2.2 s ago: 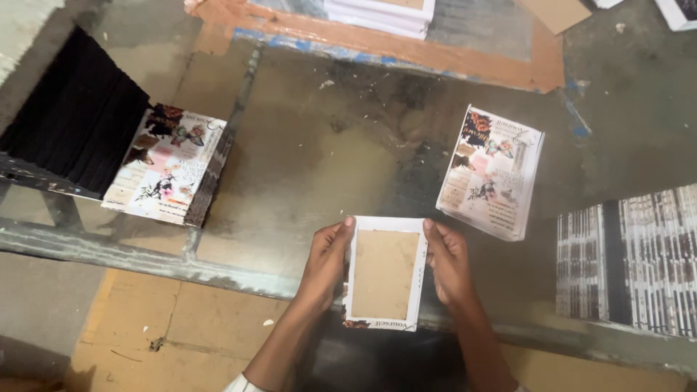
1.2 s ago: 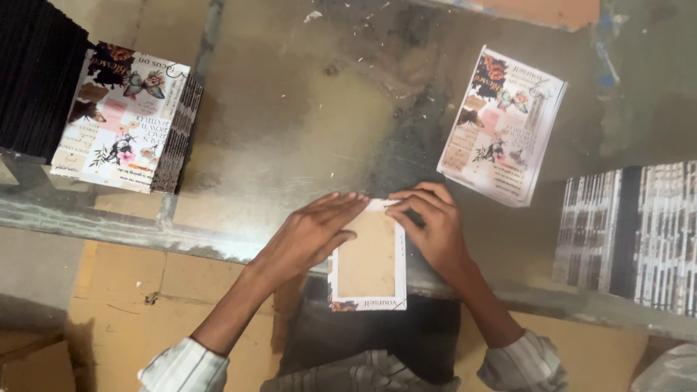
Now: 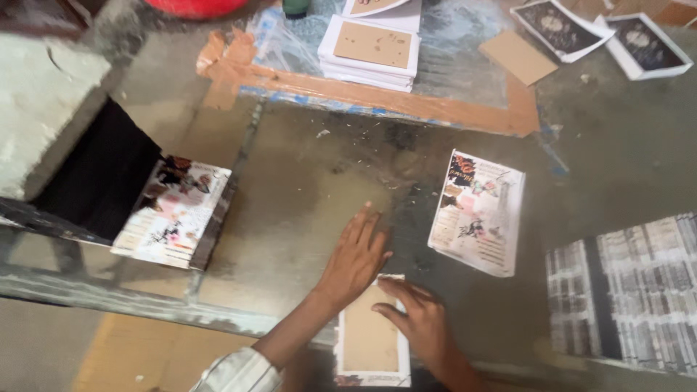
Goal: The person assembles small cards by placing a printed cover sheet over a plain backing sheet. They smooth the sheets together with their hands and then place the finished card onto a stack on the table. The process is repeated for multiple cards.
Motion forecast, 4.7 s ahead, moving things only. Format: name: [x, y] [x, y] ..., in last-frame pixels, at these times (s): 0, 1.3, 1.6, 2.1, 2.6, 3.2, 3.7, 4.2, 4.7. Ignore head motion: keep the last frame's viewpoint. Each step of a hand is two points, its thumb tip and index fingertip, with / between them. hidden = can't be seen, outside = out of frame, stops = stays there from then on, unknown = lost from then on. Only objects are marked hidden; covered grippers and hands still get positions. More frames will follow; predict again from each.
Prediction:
floral printed card with brown backing: [371, 332] [368, 345] [347, 297] [186, 207] stops
floral printed card with brown backing: [477, 210] [477, 210] [477, 210] [477, 210] [480, 202] [485, 193] [415, 351] [368, 275] [365, 270]
left hand: [388, 246]/[388, 221] [358, 292]/[351, 306] [287, 289]/[291, 286] [169, 260]/[179, 283] [224, 275]/[240, 302] [258, 277]/[270, 290] [377, 366]/[395, 348] [338, 263]/[351, 246] [343, 273]/[354, 251]
right hand: [375, 307]/[382, 281] [379, 343]/[432, 272] [422, 289]/[458, 253] [448, 243]/[453, 234] [434, 237]/[443, 231] [505, 220]/[505, 224] [464, 298]/[454, 287] [405, 264]/[406, 240] [377, 282]/[374, 241]

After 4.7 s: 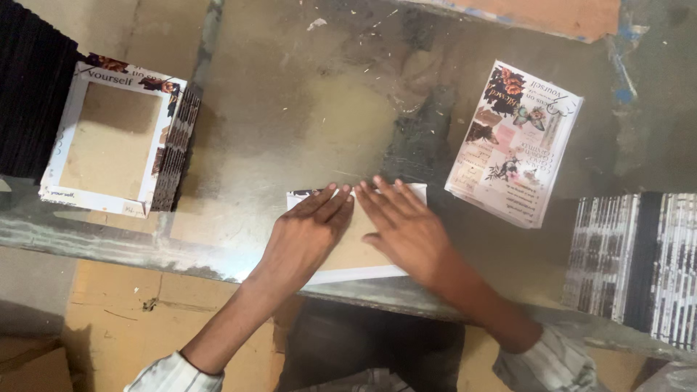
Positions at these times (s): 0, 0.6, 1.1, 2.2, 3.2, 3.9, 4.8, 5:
floral printed card with brown backing: [356, 232] [356, 258] [364, 253] [361, 240] [368, 248] [373, 289] [371, 261] [367, 275]
left hand: [331, 227]/[344, 202] [342, 206]/[325, 202] [340, 197]/[323, 198] [323, 222]/[341, 189] [350, 211]/[330, 194] [350, 211]/[365, 223] [341, 197]/[351, 192] [333, 210]/[342, 199]
right hand: [370, 235]/[368, 189] [354, 263]/[384, 187] [372, 249]/[438, 188] [389, 208]/[379, 185] [362, 276]/[403, 186] [390, 242]/[427, 183] [401, 203]/[397, 194] [390, 213]/[393, 205]

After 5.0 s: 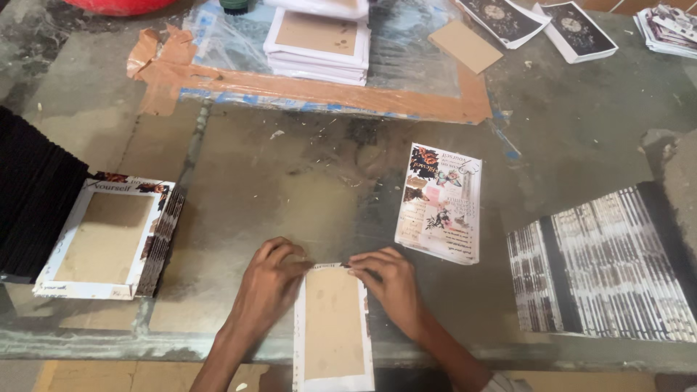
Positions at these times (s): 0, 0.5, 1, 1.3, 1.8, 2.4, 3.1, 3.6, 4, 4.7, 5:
floral printed card with brown backing: [333, 326] [333, 324] [336, 312] [329, 337] [322, 332] [394, 269] [349, 312] [345, 314] [344, 316] [338, 335] [336, 338]
left hand: [302, 275]/[309, 264] [319, 296]/[324, 277] [368, 242]/[371, 215] [365, 217]/[379, 185] [357, 229]/[347, 213] [323, 304]/[328, 300] [298, 270]/[319, 297] [305, 271]/[322, 285] [316, 276]/[324, 276] [313, 314]/[318, 281] [300, 315]/[320, 286]
right hand: [353, 273]/[355, 266] [339, 317]/[334, 265] [342, 299]/[357, 264] [331, 324]/[382, 261] [323, 347]/[381, 271] [414, 289]/[442, 249] [392, 263]/[378, 268] [376, 277]/[370, 266] [372, 276]/[366, 264] [341, 320]/[341, 267] [333, 336]/[327, 272]

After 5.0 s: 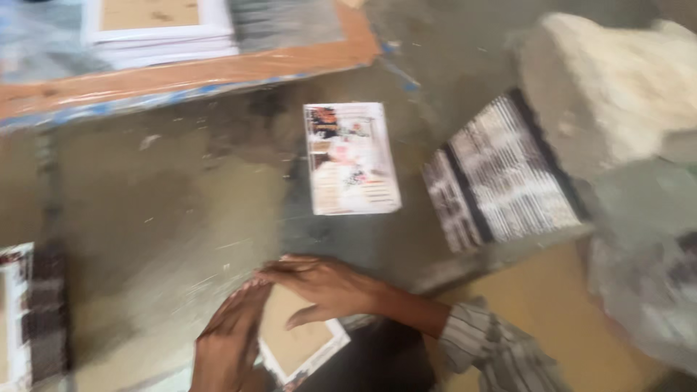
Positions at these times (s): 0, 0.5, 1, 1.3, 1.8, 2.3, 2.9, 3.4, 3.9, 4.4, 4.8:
floral printed card with brown backing: [296, 327] [273, 307] [278, 316] [285, 314] [294, 323] [273, 262] outside stops
left hand: [249, 322]/[260, 287] [184, 252]/[197, 247] [256, 255]/[253, 226] [281, 204]/[278, 175] [285, 270]/[260, 270] [205, 313]/[215, 298] [136, 370]/[97, 343] [204, 332]/[193, 316] [200, 327]/[192, 310] stops
right hand: [285, 331]/[258, 273] [267, 312]/[246, 273] [258, 330]/[251, 272] [272, 320]/[304, 232] [297, 370]/[304, 261] [302, 306]/[350, 247] [330, 217]/[330, 196] [324, 205]/[329, 198] [332, 201]/[333, 192] [326, 215]/[326, 200] [334, 196]/[334, 190]

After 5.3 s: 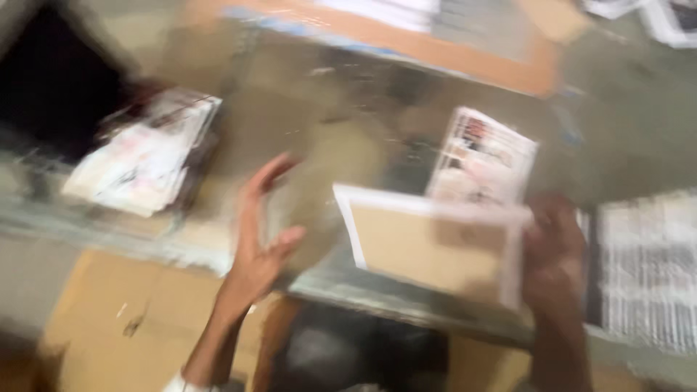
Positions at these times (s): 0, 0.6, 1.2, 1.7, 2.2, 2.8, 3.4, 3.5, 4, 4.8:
floral printed card with brown backing: [433, 244] [352, 310] [342, 251] [347, 234] [350, 234] [353, 246] [345, 240] [349, 242] [369, 238] [365, 243]
left hand: [300, 232]/[276, 165] [335, 304]/[375, 285] [299, 214]/[304, 200] [321, 222]/[348, 193] [321, 234]/[350, 206] [332, 239]/[347, 214] [325, 228]/[301, 185] [345, 220]/[328, 182] [327, 270]/[339, 254] [337, 234]/[358, 203]
right hand: [548, 249]/[539, 203] [406, 294]/[408, 279] [378, 216]/[384, 200] [382, 213]/[386, 202] [363, 234]/[361, 203] [381, 252]/[405, 204] [358, 258]/[409, 204] [344, 263]/[395, 203] [387, 268]/[388, 244] [392, 236]/[383, 215]

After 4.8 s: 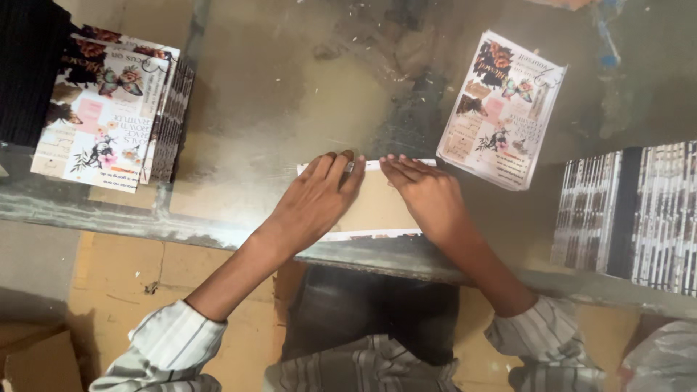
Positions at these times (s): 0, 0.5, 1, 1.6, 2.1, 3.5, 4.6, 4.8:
floral printed card with brown backing: [368, 200] [367, 202] [354, 206] [381, 232] [373, 233] [370, 252] [383, 245] [384, 247]
left hand: [336, 192]/[356, 156] [301, 206]/[306, 169] [341, 173]/[320, 189] [341, 176]/[362, 189] [353, 181]/[361, 190] [402, 156]/[419, 128] [379, 195]/[369, 182] [399, 187]/[370, 167]
right hand: [398, 187]/[386, 163] [395, 207]/[424, 164] [364, 240]/[398, 168] [425, 180]/[406, 176] [410, 186]/[400, 183] [376, 232]/[384, 206] [387, 258]/[446, 192] [380, 262]/[442, 193]

